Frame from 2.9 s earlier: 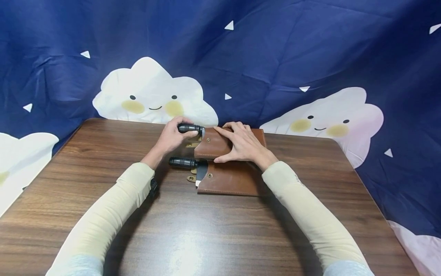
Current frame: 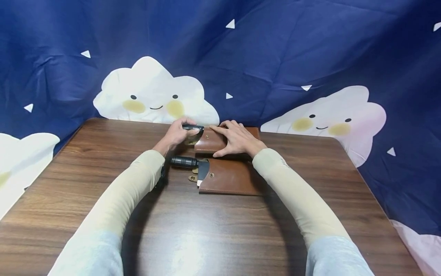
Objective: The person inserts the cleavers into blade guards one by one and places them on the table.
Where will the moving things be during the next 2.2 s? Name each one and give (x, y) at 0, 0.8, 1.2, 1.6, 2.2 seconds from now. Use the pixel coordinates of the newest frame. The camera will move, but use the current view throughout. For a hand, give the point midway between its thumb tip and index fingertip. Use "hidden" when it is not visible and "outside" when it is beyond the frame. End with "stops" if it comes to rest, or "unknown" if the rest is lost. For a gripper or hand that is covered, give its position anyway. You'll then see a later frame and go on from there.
right hand: (216, 141) (215, 144) (215, 144) (217, 139) (227, 131)

